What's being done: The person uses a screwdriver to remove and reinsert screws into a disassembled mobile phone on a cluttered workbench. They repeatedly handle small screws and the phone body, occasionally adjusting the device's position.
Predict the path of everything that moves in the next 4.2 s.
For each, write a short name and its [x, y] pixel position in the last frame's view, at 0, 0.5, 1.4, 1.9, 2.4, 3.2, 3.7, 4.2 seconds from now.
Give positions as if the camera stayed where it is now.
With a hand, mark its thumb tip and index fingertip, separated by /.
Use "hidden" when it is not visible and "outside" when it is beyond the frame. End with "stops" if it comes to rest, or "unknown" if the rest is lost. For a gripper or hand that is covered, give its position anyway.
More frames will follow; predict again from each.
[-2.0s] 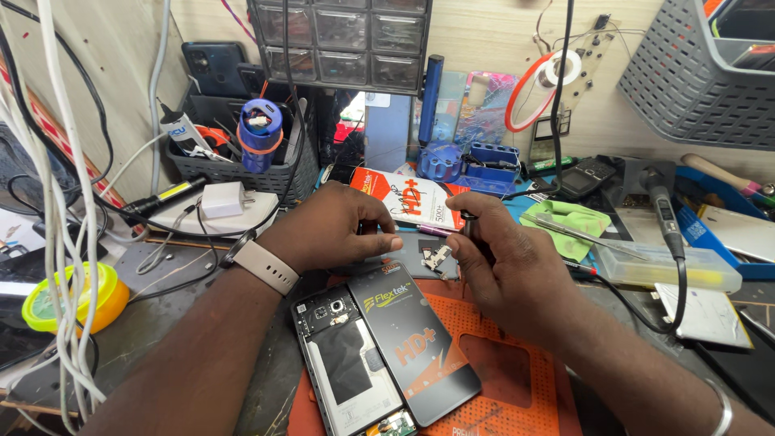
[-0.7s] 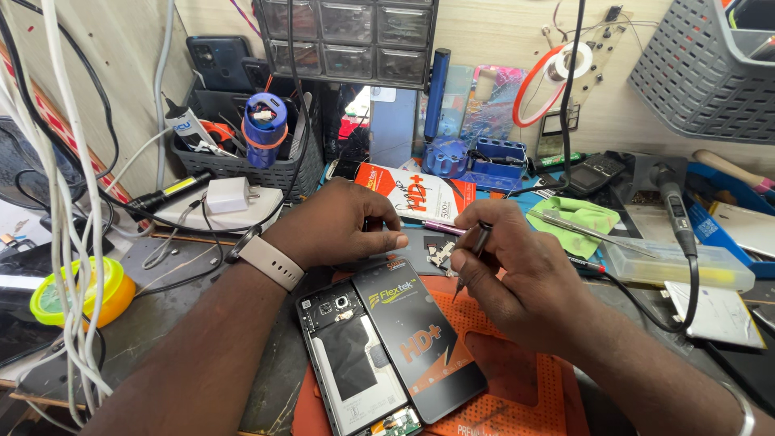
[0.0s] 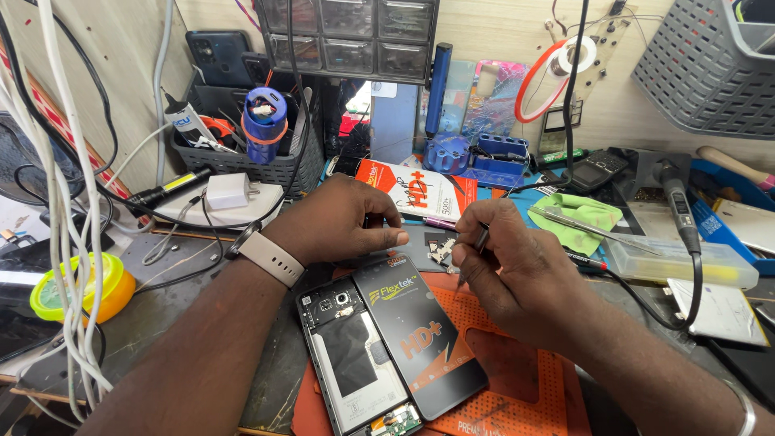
right hand: [460, 252]/[468, 230] [459, 256]/[465, 233] [468, 270]/[456, 194] [463, 270]/[455, 207] [463, 274]/[453, 213] [466, 272]/[458, 221] [461, 271]/[458, 217] [463, 271]/[461, 215]

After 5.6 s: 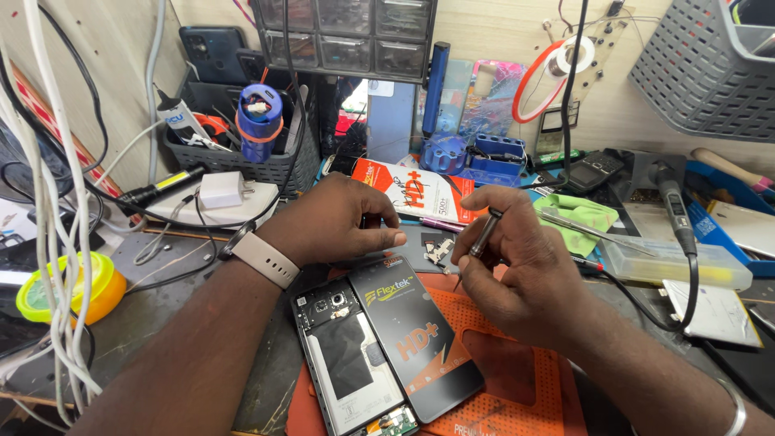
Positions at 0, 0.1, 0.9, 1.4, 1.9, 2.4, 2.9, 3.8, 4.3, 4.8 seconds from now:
dark precision screwdriver with silver cap: [481, 241] [471, 245] [473, 242] [467, 244] [476, 237] [476, 224] [478, 230] [451, 246] stops
left hand: [398, 247]/[386, 234] [401, 250]/[389, 233] [396, 247]/[383, 236] [398, 248]/[388, 235] [399, 249]/[389, 235] [398, 248]/[387, 237] [351, 288]/[354, 268] [298, 360]/[312, 331] stops
right hand: [467, 261]/[468, 206] [463, 265]/[460, 212] [461, 264]/[459, 210] [460, 266]/[457, 212] [461, 258]/[469, 198] [454, 250]/[483, 162] [454, 241]/[461, 179] [442, 263]/[434, 209] stops

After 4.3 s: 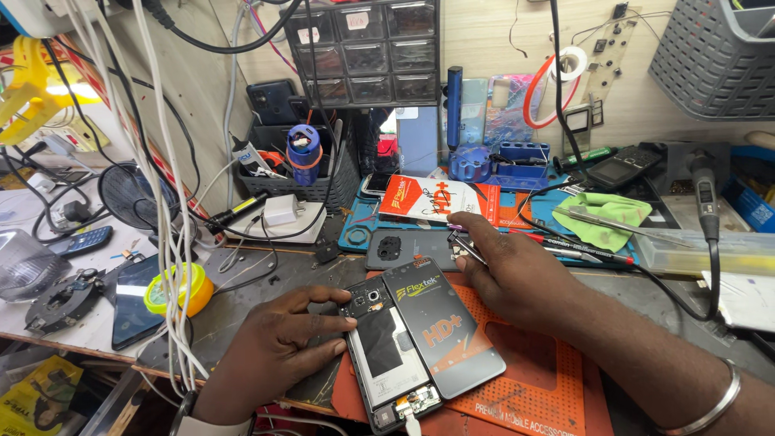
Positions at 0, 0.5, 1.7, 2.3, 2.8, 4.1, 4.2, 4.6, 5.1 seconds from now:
dark precision screwdriver with silver cap: [469, 251] [470, 250] [468, 251] [467, 252] [469, 253] [468, 253] [469, 254] [467, 254] [495, 227]
left hand: [339, 351]/[352, 326] [339, 350]/[352, 326] [337, 349]/[352, 319] [338, 347]/[350, 323] [341, 349]/[350, 320] [339, 347]/[350, 320] [338, 347]/[351, 317] [333, 344]/[343, 318] [446, 211]/[448, 201]
right hand: [461, 264]/[452, 219] [462, 263]/[453, 219] [459, 267]/[452, 218] [458, 268]/[452, 218] [457, 270]/[452, 218] [459, 269]/[452, 219] [459, 270]/[452, 219] [459, 270]/[450, 221] [478, 224]/[498, 237]

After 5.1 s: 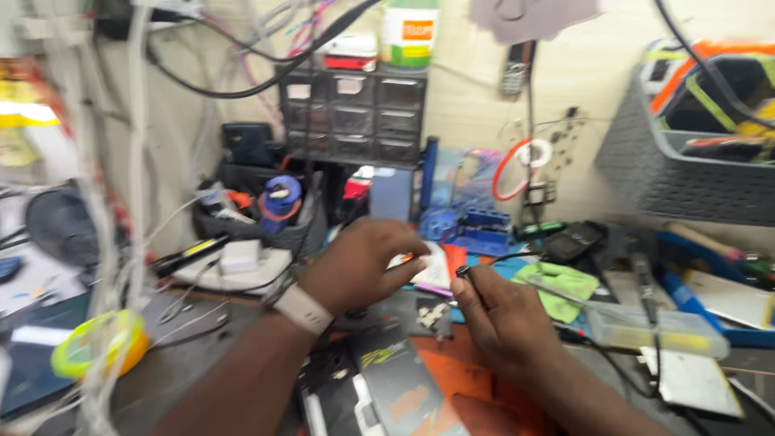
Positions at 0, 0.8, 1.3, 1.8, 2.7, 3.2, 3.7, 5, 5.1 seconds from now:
dark precision screwdriver with silver cap: [471, 283] [472, 262] [477, 264] [480, 265] [460, 272] [457, 274] [458, 276] [448, 286] [449, 286]
left hand: [428, 266]/[429, 255] [376, 264]/[381, 249] [423, 321]/[430, 292] [414, 312]/[408, 309] [410, 310]/[412, 303] [409, 306]/[417, 296] [409, 310]/[411, 292] [408, 315]/[415, 305] [408, 316]/[415, 305]
right hand: [456, 280]/[473, 293] [456, 272]/[471, 286] [476, 262]/[469, 266] [477, 260]/[472, 266] [459, 277]/[451, 273] [449, 282]/[442, 276] [445, 284]/[441, 278] [434, 297]/[436, 286] [432, 299]/[435, 289]

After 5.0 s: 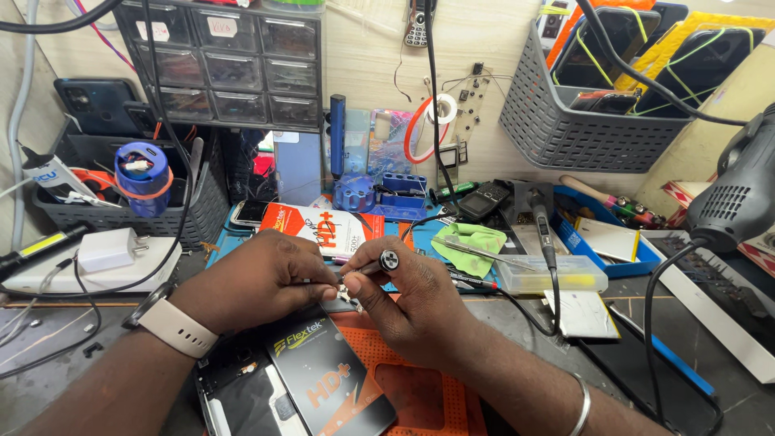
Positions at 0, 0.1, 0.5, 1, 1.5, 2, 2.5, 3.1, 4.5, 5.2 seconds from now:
dark precision screwdriver with silver cap: [367, 268] [368, 267] [361, 282] [361, 287] [391, 247] [403, 213] [405, 228] [378, 250] [299, 185] [295, 198]
slim silver metal tool: hidden hidden hidden hidden [357, 263] [357, 263] [357, 263] hidden [414, 216] [351, 139]
left hand: [329, 302]/[336, 290] [329, 303]/[336, 290] [324, 297]/[327, 283] [324, 296]/[324, 284] [324, 293]/[321, 283] [319, 283]/[315, 272] [320, 283]/[317, 273] [365, 291]/[362, 259] [302, 216]/[282, 222] [296, 224]/[279, 227]
right hand: [352, 281]/[355, 269] [351, 283]/[353, 272] [341, 297]/[345, 277] [344, 300]/[347, 280] [375, 259]/[377, 246] [400, 232]/[421, 175] [404, 234]/[422, 184] [384, 249]/[382, 228] [400, 242]/[421, 184] [343, 154]/[348, 94]

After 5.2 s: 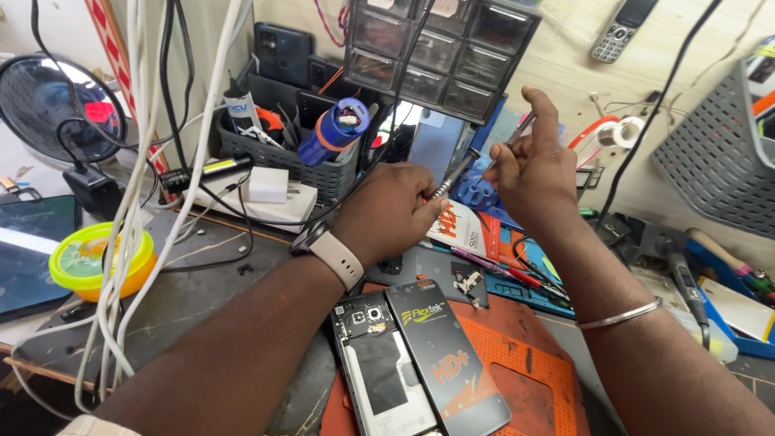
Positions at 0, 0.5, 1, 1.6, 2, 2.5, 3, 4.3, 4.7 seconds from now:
dark precision screwdriver with silver cap: [451, 179] [454, 180] [456, 181] [494, 220] [505, 252] [496, 254] [485, 254] [511, 261] [512, 268]
slim silver metal tool: [513, 137] [491, 156] [489, 149] [505, 143] stops
left hand: [444, 205]/[424, 202] [447, 207]/[426, 203] [447, 209]/[429, 204] [477, 245]/[469, 231] [477, 265]/[474, 251] [470, 259]/[462, 249] [461, 247]/[466, 228] [470, 238]/[468, 233] [476, 239]/[471, 231]
right hand: [499, 150]/[529, 92] [486, 157]/[506, 99] [486, 172]/[550, 96] [496, 252]/[522, 197] [501, 262]/[503, 255] [501, 262]/[496, 251] [492, 278]/[482, 262] [497, 261]/[499, 238] [495, 266]/[492, 237]

